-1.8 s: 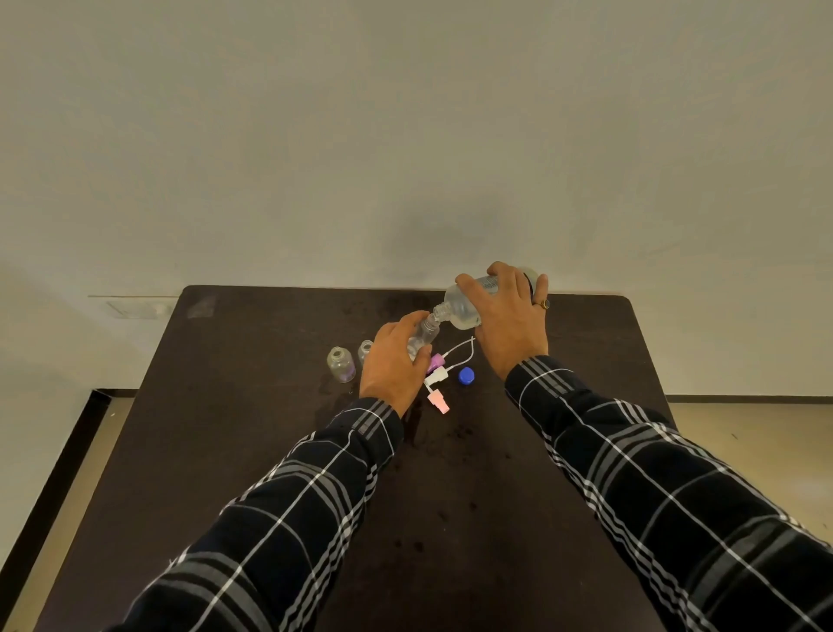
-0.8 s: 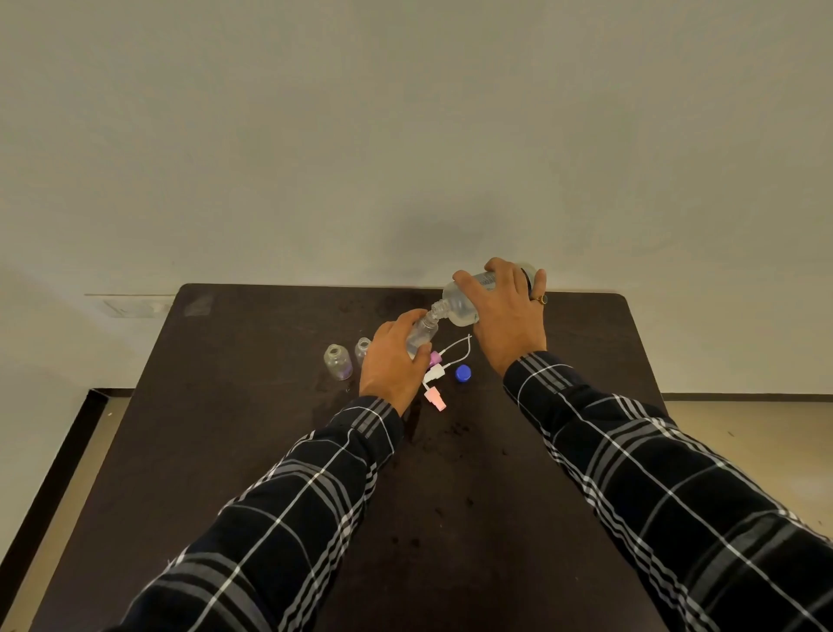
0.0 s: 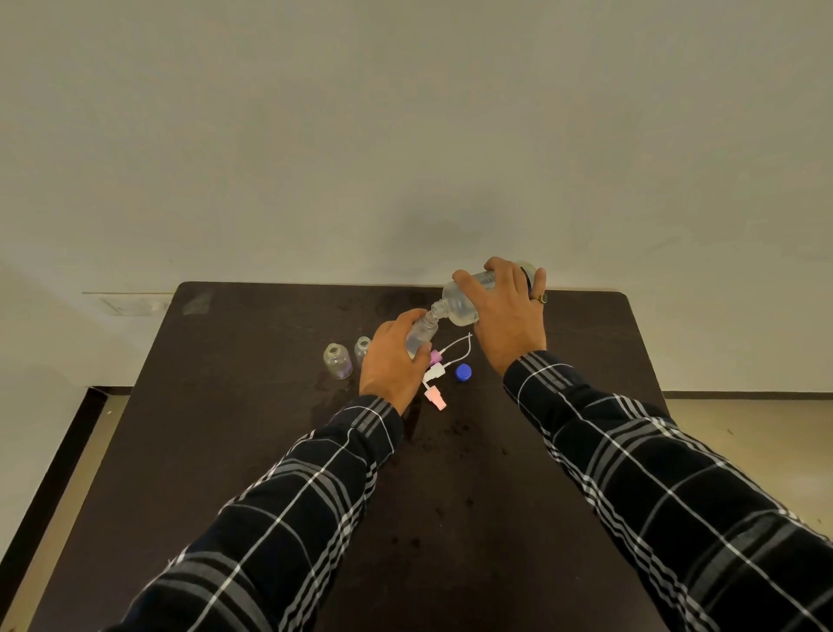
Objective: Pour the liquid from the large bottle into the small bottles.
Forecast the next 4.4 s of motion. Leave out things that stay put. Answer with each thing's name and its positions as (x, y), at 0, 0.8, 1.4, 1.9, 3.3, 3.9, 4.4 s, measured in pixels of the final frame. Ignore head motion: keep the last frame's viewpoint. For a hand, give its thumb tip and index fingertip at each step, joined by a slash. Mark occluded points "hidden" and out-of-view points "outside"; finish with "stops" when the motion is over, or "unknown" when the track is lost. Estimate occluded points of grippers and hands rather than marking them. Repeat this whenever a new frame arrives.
large clear plastic bottle: (482, 293) (480, 294) (480, 292) (480, 294) (505, 324) (503, 327) (492, 327)
small clear bottle: (420, 334) (420, 334) (421, 334) (421, 335) (440, 315) (433, 324) (437, 325)
left hand: (430, 341)/(421, 313) (429, 342)/(419, 314) (431, 344)/(420, 315) (431, 344)/(421, 314) (446, 325)/(438, 302) (440, 336)/(427, 308) (435, 347)/(427, 314)
right hand: (478, 324)/(463, 278) (477, 323)/(462, 278) (476, 324)/(462, 278) (477, 323)/(461, 279) (486, 338)/(509, 302) (485, 341)/(507, 302) (473, 344)/(495, 303)

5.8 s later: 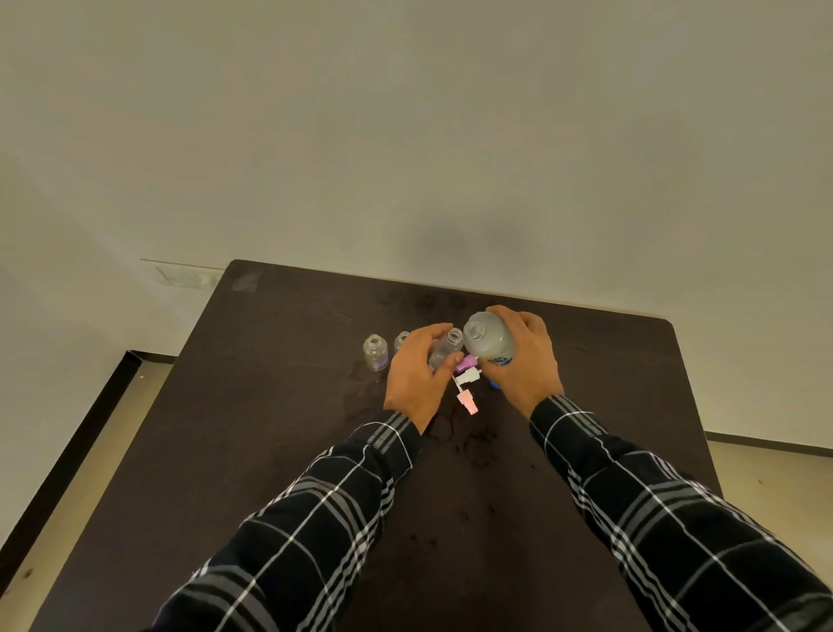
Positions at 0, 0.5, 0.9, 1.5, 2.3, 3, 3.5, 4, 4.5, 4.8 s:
left hand: (458, 353)/(446, 328) (454, 355)/(445, 332) (453, 358)/(444, 332) (452, 354)/(442, 329) (446, 353)/(434, 330) (447, 354)/(436, 332) (445, 353)/(433, 333) stops
right hand: (478, 361)/(492, 312) (477, 360)/(487, 311) (477, 357)/(484, 310) (483, 355)/(484, 306) (481, 353)/(476, 302) stops

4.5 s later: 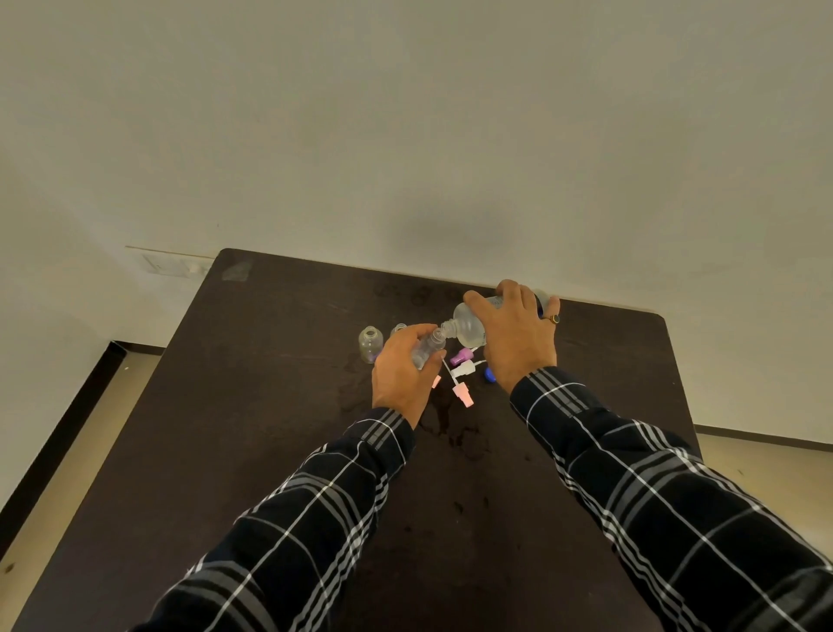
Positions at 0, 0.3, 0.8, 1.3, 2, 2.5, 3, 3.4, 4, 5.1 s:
large clear plastic bottle: (495, 318) (494, 318) (493, 318) (493, 318) (492, 318) (493, 319) (492, 319) (491, 321) (493, 321) (501, 344)
right hand: (484, 345)/(471, 295) (484, 344)/(471, 295) (482, 343)/(470, 294) (481, 343)/(470, 296) (481, 346)/(469, 297) (481, 346)/(470, 296) (480, 348)/(468, 297) (482, 349)/(469, 298) (481, 351)/(470, 299) (480, 363)/(504, 323)

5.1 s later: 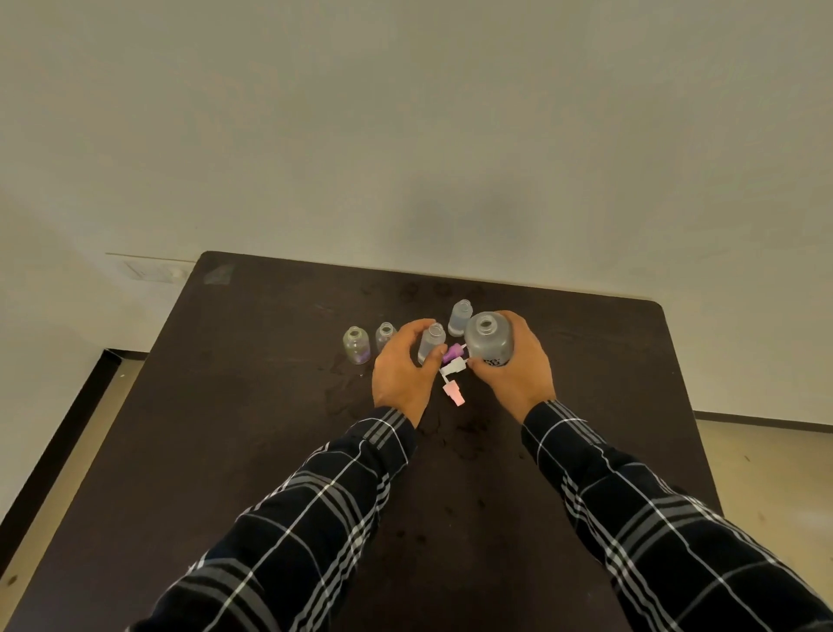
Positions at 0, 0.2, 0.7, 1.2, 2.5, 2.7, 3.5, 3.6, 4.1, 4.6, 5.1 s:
large clear plastic bottle: (489, 340) (494, 342) (506, 336) (495, 333) (449, 332) (449, 330) (453, 326) stops
small clear bottle: (431, 343) (431, 330) (429, 325) (431, 327) hidden hidden hidden hidden hidden hidden hidden
small clear bottle: (385, 336) (385, 336) (385, 336) (385, 336) (398, 352) stops
left hand: (442, 347)/(432, 322) (442, 335)/(432, 312) (437, 328)/(425, 310) (441, 352)/(414, 316) (413, 356)/(404, 327) (406, 358)/(397, 328) stops
right hand: (468, 360)/(491, 318) (472, 360)/(497, 319) (485, 355)/(513, 310) (471, 351)/(497, 308) (433, 356)/(448, 305) (435, 357)/(442, 303) (438, 353)/(441, 299) (440, 352)/(442, 300) (435, 353)/(437, 299) (436, 356)/(442, 301) (445, 353)/(441, 301)

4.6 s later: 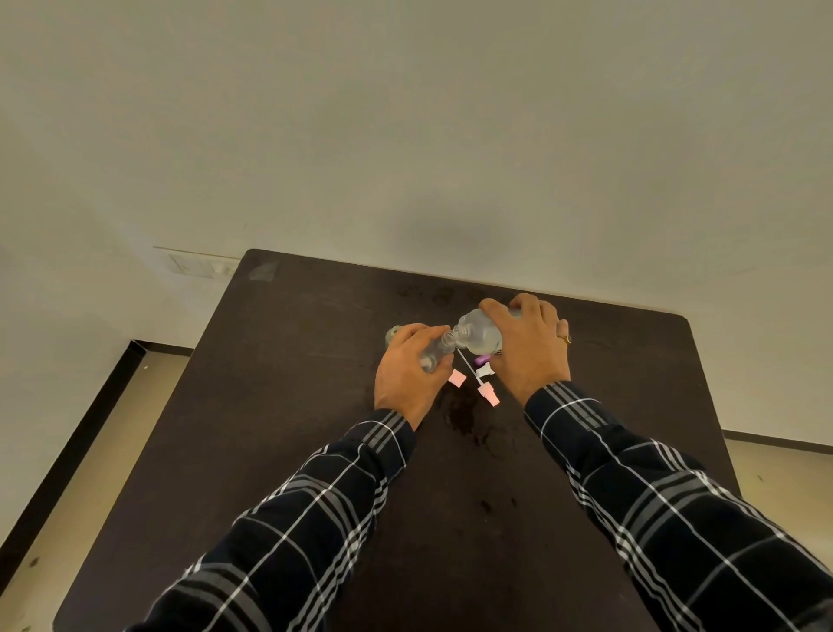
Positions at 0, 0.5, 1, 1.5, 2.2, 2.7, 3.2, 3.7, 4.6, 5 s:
right hand: (479, 357)/(486, 305) (488, 355)/(486, 305) (492, 351)/(489, 303) (497, 352)/(490, 301) (500, 354)/(489, 301) (498, 352)/(487, 300) (497, 353)/(485, 300) (496, 355)/(482, 301) (488, 353)/(480, 298) (489, 357)/(481, 300)

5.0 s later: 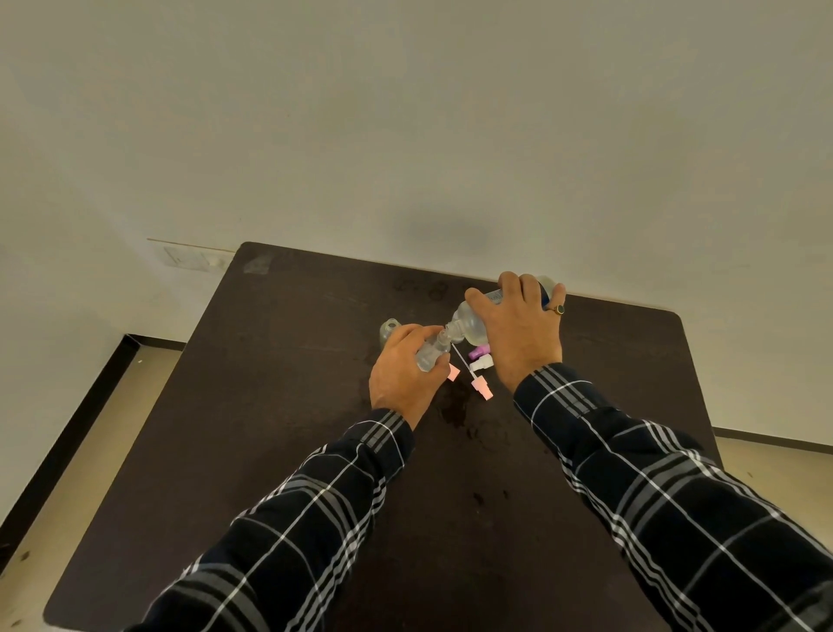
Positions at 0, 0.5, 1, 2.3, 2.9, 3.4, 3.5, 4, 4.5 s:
large clear plastic bottle: (497, 311) (498, 313) (497, 313) (495, 312) (494, 317) (497, 341) (499, 346) (504, 349) (491, 342)
small clear bottle: (433, 351) (434, 351) (433, 352) (431, 352) (429, 353) (421, 346) (423, 344) (434, 329) (434, 327)
left hand: (445, 352)/(432, 331) (446, 354)/(431, 331) (445, 354)/(431, 330) (444, 353)/(432, 330) (442, 355)/(430, 332) (432, 350)/(420, 326) (433, 348)/(420, 324) (438, 332)/(428, 311) (430, 347)/(411, 316)
right hand: (482, 349)/(474, 292) (486, 350)/(476, 295) (488, 348)/(474, 295) (482, 346)/(472, 293) (484, 348)/(473, 296) (475, 358)/(501, 316) (477, 363)/(502, 320) (484, 367)/(506, 324) (471, 359)/(495, 313)

